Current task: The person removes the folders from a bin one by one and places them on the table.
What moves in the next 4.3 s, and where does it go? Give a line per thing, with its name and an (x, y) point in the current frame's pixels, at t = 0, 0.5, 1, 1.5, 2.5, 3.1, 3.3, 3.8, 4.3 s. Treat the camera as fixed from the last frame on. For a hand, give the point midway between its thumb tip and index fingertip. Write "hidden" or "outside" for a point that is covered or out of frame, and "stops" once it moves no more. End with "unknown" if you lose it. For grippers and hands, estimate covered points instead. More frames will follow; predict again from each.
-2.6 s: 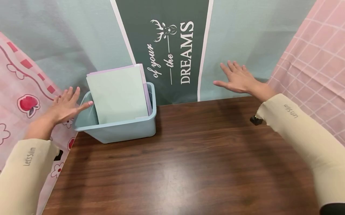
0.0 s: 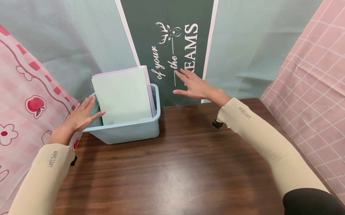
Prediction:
right hand: (178, 81) (170, 82) (163, 84) (155, 86) (144, 86) (141, 84) (140, 84) (137, 87) (137, 88)

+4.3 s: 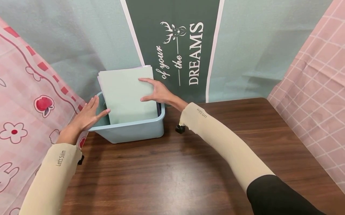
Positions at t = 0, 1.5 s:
mint green folder: (129, 96) (134, 87)
right hand: (141, 88) (153, 78)

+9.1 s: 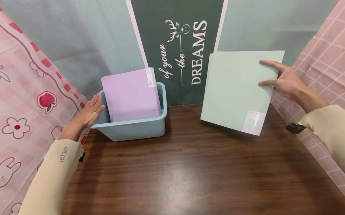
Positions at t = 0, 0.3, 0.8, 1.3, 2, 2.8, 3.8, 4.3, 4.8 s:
mint green folder: (240, 91) (243, 94) (248, 96) (254, 97) (258, 102) (268, 109) (267, 114) (266, 118) (266, 121)
right hand: (265, 71) (268, 73) (272, 76) (275, 77) (277, 81) (279, 90) (277, 97) (275, 101) (275, 103)

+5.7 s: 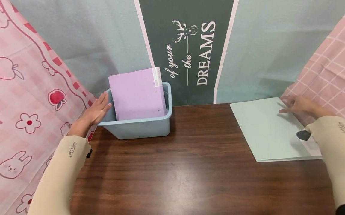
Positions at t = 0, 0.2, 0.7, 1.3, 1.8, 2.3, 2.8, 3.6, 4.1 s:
right hand: (288, 105) (288, 103) (285, 97) (276, 91) (268, 88) (259, 87) (248, 84) (236, 84) (227, 84)

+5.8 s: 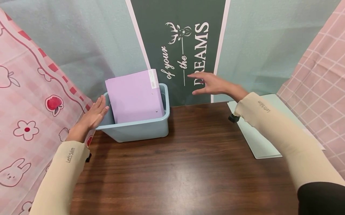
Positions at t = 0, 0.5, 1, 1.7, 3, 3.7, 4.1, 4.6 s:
right hand: (195, 84) (186, 84) (178, 83) (171, 81) (157, 79) (153, 81) (151, 83) (148, 88)

